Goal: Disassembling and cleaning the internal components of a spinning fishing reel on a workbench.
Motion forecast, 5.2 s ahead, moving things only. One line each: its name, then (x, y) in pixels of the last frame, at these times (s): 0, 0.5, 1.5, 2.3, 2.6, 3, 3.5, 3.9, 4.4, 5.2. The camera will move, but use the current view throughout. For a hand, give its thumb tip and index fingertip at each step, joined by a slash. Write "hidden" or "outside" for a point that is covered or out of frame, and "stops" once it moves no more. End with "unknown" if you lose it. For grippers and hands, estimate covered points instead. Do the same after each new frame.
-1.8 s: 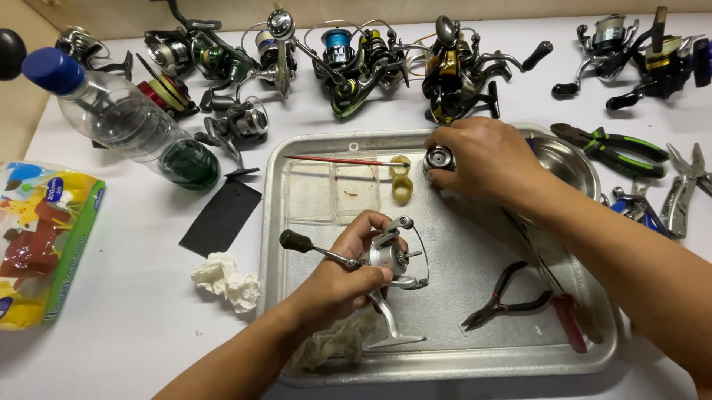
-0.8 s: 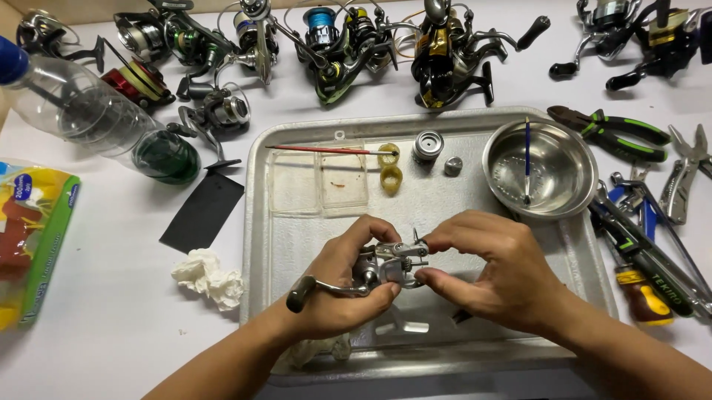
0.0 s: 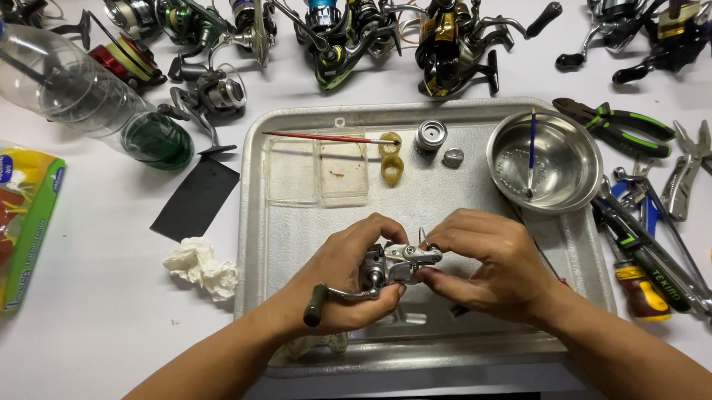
left hand: (395, 288)/(401, 250) (395, 289)/(401, 251) (401, 295)/(401, 257) (403, 285)/(400, 255) (403, 283)/(401, 253) (402, 279)/(399, 250) (407, 290)/(403, 250) (412, 293)/(405, 252) (411, 292)/(404, 254) (406, 292)/(402, 252)
right hand: (417, 269)/(425, 257) (414, 273)/(423, 255) (427, 273)/(437, 267) (419, 279)/(420, 269) (417, 280)/(418, 268) (417, 277)/(417, 263) (416, 278)/(418, 265) (423, 275)/(424, 266) (424, 278)/(424, 259) (420, 278)/(419, 261)

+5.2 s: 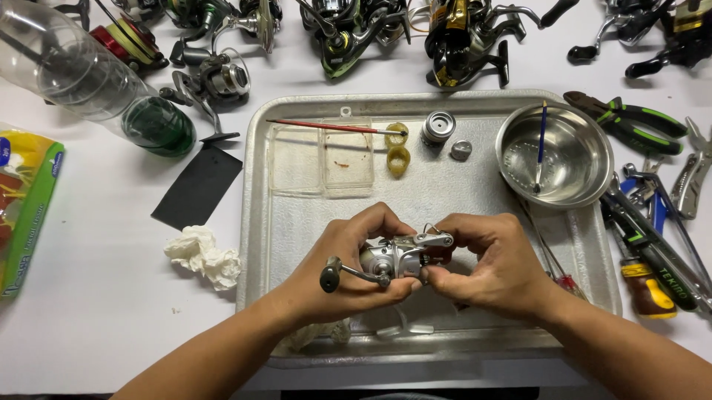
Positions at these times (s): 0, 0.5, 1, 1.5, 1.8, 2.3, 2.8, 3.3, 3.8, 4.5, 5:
silver spinning reel body: (396, 259) (391, 254) (387, 250) (380, 236) (371, 231) (365, 233) (381, 230) (367, 225) (355, 231) (348, 230) (349, 223)
small toothed spool washer: (424, 260) (425, 253) (436, 250) (446, 234) (465, 190) (446, 161) (449, 153) stops
left hand: (413, 284)/(409, 244) (413, 275)/(400, 241) (413, 272)/(394, 239) (406, 255)/(384, 224) (399, 248)/(379, 215) (392, 250)/(374, 215) (399, 245)/(392, 208) (349, 185)/(370, 197) (349, 187)/(372, 205) (338, 191)/(353, 204) (342, 186)/(361, 199)
right hand: (425, 270)/(425, 254) (429, 264)/(433, 252) (433, 261)/(440, 251) (444, 241)/(442, 228) (462, 199)/(462, 184) (438, 173)/(444, 155) (447, 161)/(469, 142) (462, 233)/(475, 210) (445, 264)/(442, 225) (615, 165)/(635, 192) outside

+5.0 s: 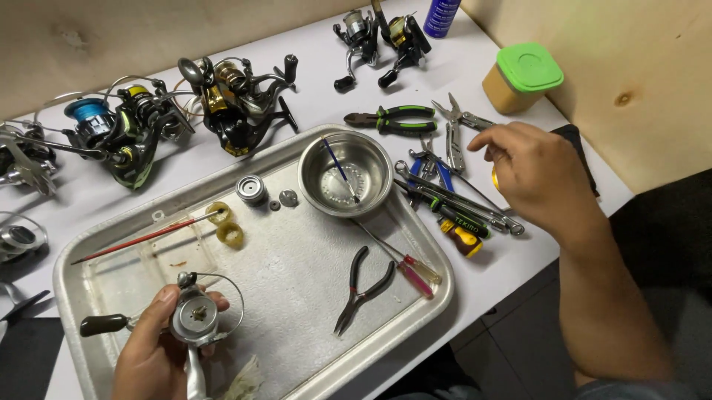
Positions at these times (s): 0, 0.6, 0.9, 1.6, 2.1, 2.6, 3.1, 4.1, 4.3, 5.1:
silver spinning reel body: (196, 319) (203, 323) (204, 322) (202, 321) (204, 319) (206, 323) (208, 321) (190, 333) (176, 345) (180, 351)
steel offset ring wrench: (472, 189) (472, 189) (472, 189) (468, 184) (463, 174) (463, 174) (420, 205) (369, 254) (383, 243) (333, 303)
left hand: (169, 290)/(201, 289) (180, 292)/(208, 300) (182, 291)/(201, 304) (180, 292)/(202, 294) (182, 290)/(201, 298) (182, 291)/(203, 301) (184, 292)/(203, 300) (174, 295)/(187, 307) (137, 304)/(196, 293) (156, 313)/(185, 322)
right hand: (500, 156)/(473, 147) (456, 179)/(462, 164) (452, 187)/(447, 182) (471, 170)/(462, 169) (465, 177)/(462, 168) (464, 183)/(471, 154) (416, 217)/(430, 174) (418, 313)/(411, 296) (383, 298)/(351, 266) (330, 318)/(318, 306)

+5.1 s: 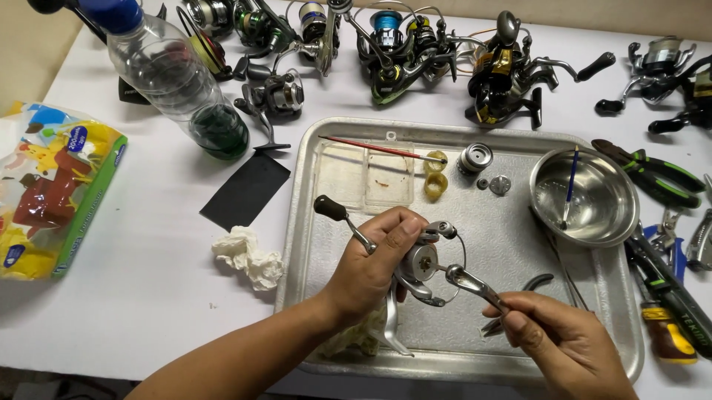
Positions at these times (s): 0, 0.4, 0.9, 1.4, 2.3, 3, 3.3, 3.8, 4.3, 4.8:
silver spinning reel body: (414, 264) (417, 272) (416, 273) (408, 270) (393, 260) (410, 280) (414, 279) (411, 253) (424, 251) (426, 261)
steel offset ring wrench: (506, 309) (489, 310) (482, 312) (473, 309) (459, 301) (492, 304) (520, 313) (689, 292) outside (697, 276)
left hand: (417, 222)/(425, 244) (421, 230)/(431, 249) (414, 238)/(428, 244) (396, 227)/(421, 240) (382, 212)/(406, 229) (425, 231)/(435, 266) (428, 234)/(434, 264) (409, 226)/(420, 238) (424, 243)/(426, 238) (432, 263)/(432, 239)
right hand: (511, 322)/(494, 302) (492, 319)/(481, 306) (485, 318)/(463, 320) (474, 319)/(457, 321) (458, 318)/(454, 294) (495, 315)/(479, 299) (528, 324)/(521, 307) (687, 301)/(688, 292) outside/(711, 298) (701, 284)/(700, 275)

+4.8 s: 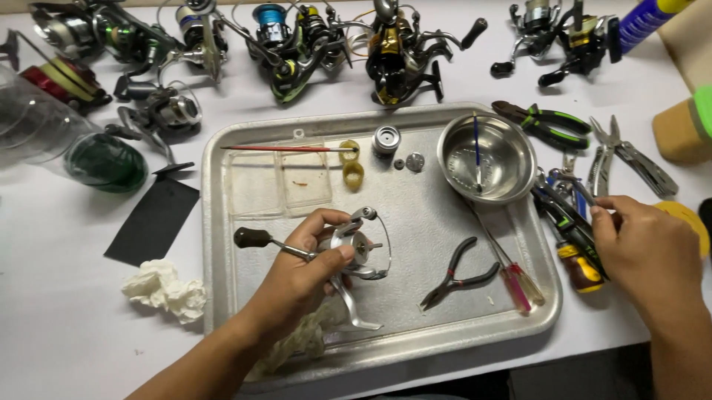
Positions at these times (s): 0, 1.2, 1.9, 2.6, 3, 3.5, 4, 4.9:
silver spinning reel body: (347, 250) (349, 250) (352, 244) (336, 232) (339, 240) (351, 279) (348, 256) (353, 250)
steel offset ring wrench: (599, 207) (583, 203) (630, 183) (414, 259) (404, 267) (414, 289) (605, 203) (588, 200)
left hand: (351, 251)/(352, 227) (360, 259)/(361, 229) (356, 255)/(356, 222) (341, 251)/(338, 208) (345, 256)/(339, 210) (352, 252)/(372, 256) (342, 233)/(351, 233) (356, 256)/(358, 231)
right hand: (602, 213)/(601, 205) (580, 200)/(584, 197) (628, 199)/(629, 185) (432, 265)/(422, 260) (420, 273)/(420, 272) (429, 292)/(421, 286) (613, 206)/(609, 195) (585, 198)/(587, 196)

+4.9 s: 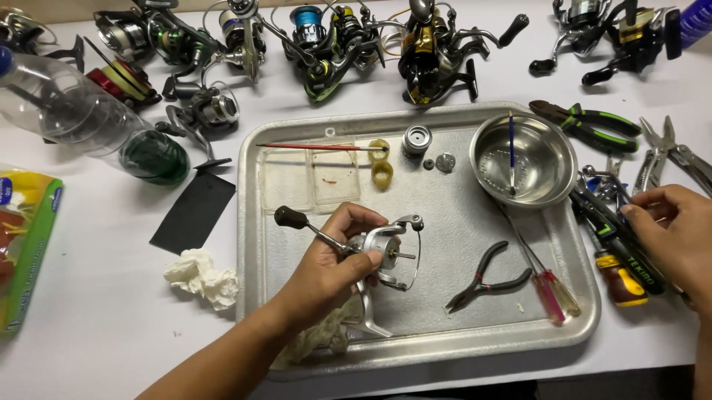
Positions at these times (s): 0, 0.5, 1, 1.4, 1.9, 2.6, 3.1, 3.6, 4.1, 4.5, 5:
silver spinning reel body: (377, 250) (381, 249) (385, 245) (387, 245) (389, 249) (389, 250) (390, 249) (392, 250) (396, 244) stops
left hand: (380, 256)/(382, 231) (385, 259)/(386, 231) (401, 266)/(384, 223) (406, 272)/(387, 223) (410, 277)/(387, 226) (409, 276)/(390, 228) (409, 275)/(392, 229) (411, 278)/(393, 229) (399, 264)/(381, 235) (384, 244)/(385, 235) (385, 242)/(380, 234)
right hand: (628, 206)/(630, 204) (644, 195)/(657, 194) (428, 235)/(429, 239) (411, 241)/(411, 241) (413, 248)/(417, 247) (415, 246)/(417, 245) (416, 250)/(417, 246) (417, 250)/(421, 245) (420, 244)/(419, 240) (423, 237)/(423, 238) (418, 241)/(419, 240)

